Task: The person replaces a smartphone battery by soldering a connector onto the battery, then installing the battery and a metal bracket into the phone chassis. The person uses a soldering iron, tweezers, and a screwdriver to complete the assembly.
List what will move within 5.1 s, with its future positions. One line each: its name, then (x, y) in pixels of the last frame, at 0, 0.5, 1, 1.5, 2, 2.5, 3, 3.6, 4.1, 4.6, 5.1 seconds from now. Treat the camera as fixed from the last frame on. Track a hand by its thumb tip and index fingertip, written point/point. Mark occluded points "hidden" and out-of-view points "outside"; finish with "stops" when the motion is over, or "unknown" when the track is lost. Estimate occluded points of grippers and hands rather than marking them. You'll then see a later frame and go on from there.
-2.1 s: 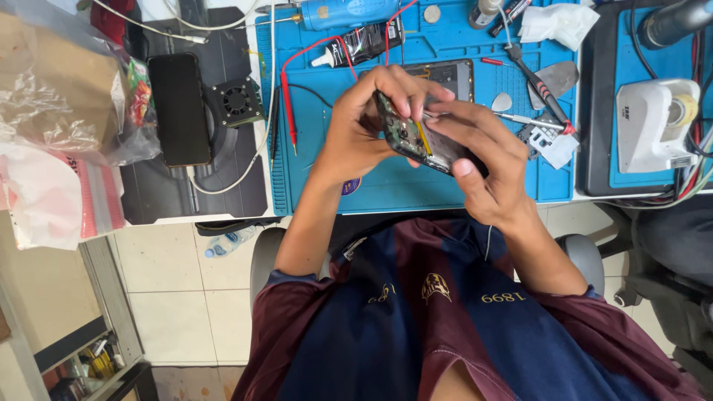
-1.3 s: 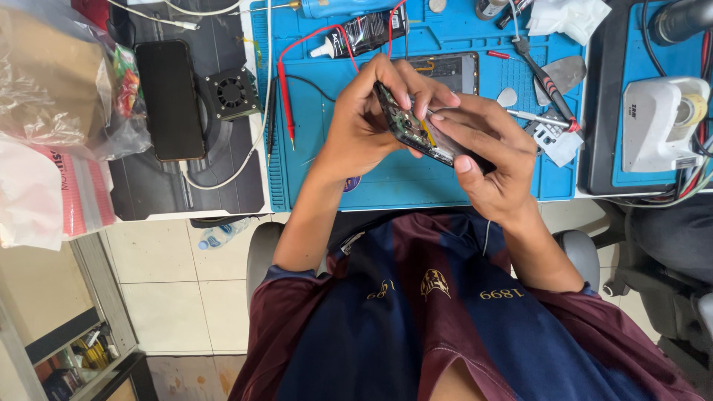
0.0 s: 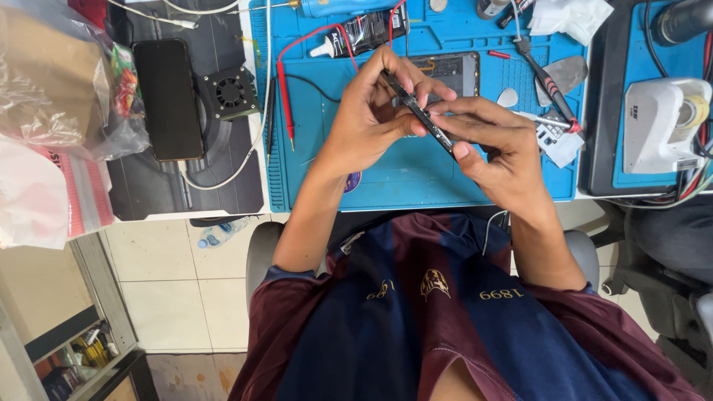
open smartphone chassis with battery: (429, 125) (432, 129) (432, 129) (433, 128) (433, 128) (432, 127) (432, 128) (433, 128) (432, 128) (434, 127) (450, 113)
left hand: (434, 132)/(407, 91) (434, 131)/(408, 90) (432, 124)/(407, 88) (432, 119)/(409, 87) (433, 119)/(409, 88) (431, 114)/(408, 87) (433, 115)/(407, 88) (433, 115)/(409, 89) (433, 115)/(409, 90) (433, 115)/(412, 88) (403, 143)/(378, 115)
right hand: (450, 147)/(439, 117) (451, 147)/(438, 117) (451, 142)/(438, 118) (452, 140)/(440, 118) (451, 139)/(439, 120) (450, 141)/(440, 119) (451, 141)/(441, 119) (450, 141)/(439, 119) (450, 141)/(440, 119) (454, 139)/(440, 119) (471, 142)/(459, 106)

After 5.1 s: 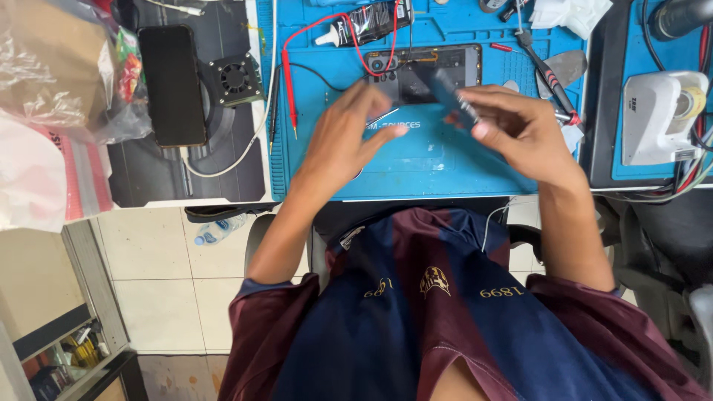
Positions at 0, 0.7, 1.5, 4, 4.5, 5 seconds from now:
open smartphone chassis with battery: (455, 100) (445, 155) stops
orange solder wire spool: (362, 155) (373, 138) (441, 70) hidden hidden hidden
left hand: (406, 133)/(382, 104) (385, 155)/(378, 123) (458, 130)/(430, 44) unknown
right hand: (474, 130)/(462, 96) (454, 184)/(444, 149) (464, 106)/(476, 100) (455, 104)/(456, 59) (524, 78)/(535, 69) (525, 109)/(539, 79)

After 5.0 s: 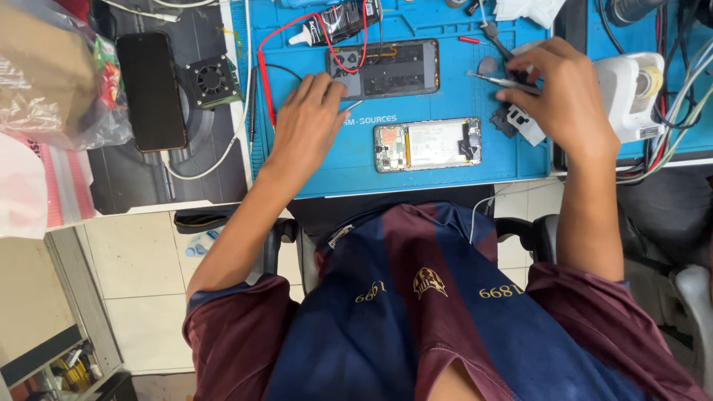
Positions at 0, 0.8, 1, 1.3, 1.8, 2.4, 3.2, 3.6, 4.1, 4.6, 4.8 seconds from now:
open smartphone chassis with battery: (428, 145) (424, 145) (424, 139) (424, 136) stops
black and silver metal bracket: (519, 121) (521, 100) (513, 98) (420, 131) (397, 135) stops
left hand: (347, 117)/(341, 92) (381, 175)/(375, 123) (381, 170)/(374, 118) (386, 171)/(379, 110) (386, 172)/(382, 114) (380, 165)/(385, 111) (383, 164)/(383, 116) (383, 164)/(382, 115) stops
right hand: (500, 98)/(512, 69) (526, 114)/(532, 107) (541, 96)/(544, 91) (441, 130)/(439, 126) (408, 157)/(399, 145) (400, 153)/(389, 123) (401, 154)/(386, 126) (402, 155)/(392, 134) (402, 172)/(402, 158) (413, 156)/(413, 149) (436, 138)/(432, 137)

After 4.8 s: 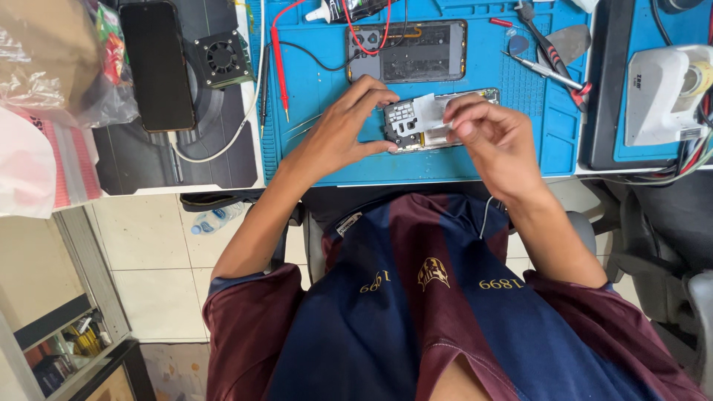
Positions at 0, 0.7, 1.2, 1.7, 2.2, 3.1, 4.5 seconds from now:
black and silver metal bracket: (416, 119) (408, 92) (468, 121) (469, 123) (471, 123) (414, 108) (418, 126)
left hand: (396, 154)/(394, 100) (389, 107)/(379, 81) (433, 136)/(426, 105) (437, 140)/(424, 115) (440, 140)/(425, 117) (397, 114)/(399, 90) (405, 144)/(406, 106)
right hand: (457, 128)/(452, 127) (507, 142)/(501, 149) (553, 154)/(528, 158) (542, 166)/(512, 164) (545, 162)/(512, 166) (528, 76)/(527, 70) (429, 139)/(421, 104)

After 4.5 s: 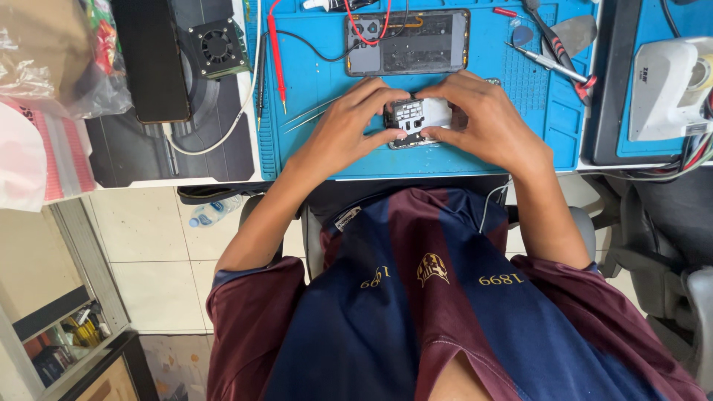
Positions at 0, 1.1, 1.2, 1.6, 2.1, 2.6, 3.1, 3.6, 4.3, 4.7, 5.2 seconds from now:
left hand: (404, 138)/(406, 99) (400, 146)/(403, 100) (404, 147)/(402, 101) (403, 148)/(399, 102) (402, 148)/(397, 109) (404, 154)/(389, 109) (401, 150)/(390, 107) (396, 148)/(391, 108) (406, 145)/(403, 105) (404, 143)/(401, 97) (411, 107)/(411, 65)
right hand: (429, 133)/(422, 96) (420, 133)/(420, 97) (422, 133)/(419, 97) (422, 135)/(412, 97) (420, 141)/(409, 99) (423, 158)/(411, 104) (417, 153)/(410, 100) (426, 151)/(419, 103) (431, 142)/(434, 95) (547, 72)/(550, 55) (536, 66)/(533, 52)

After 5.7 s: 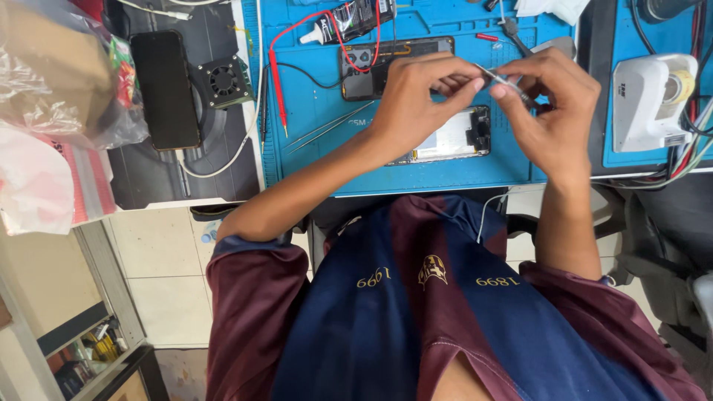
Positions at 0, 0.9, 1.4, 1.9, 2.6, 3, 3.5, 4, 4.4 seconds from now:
silver screwdriver with red cap: (513, 87) (504, 50) (477, 42) (481, 21) (466, 30) (463, 29) (467, 55) (454, 93) (453, 95)
left hand: (476, 86)/(478, 74) (403, 162)/(400, 128) stops
right hand: (495, 84)/(503, 70) (506, 66)/(508, 47) (472, 41)/(468, 34) (485, 15)/(485, 14) (466, 25)/(466, 26) (462, 23)/(461, 27) (459, 57)/(463, 52) (451, 96)/(455, 90) (448, 98)/(453, 91)

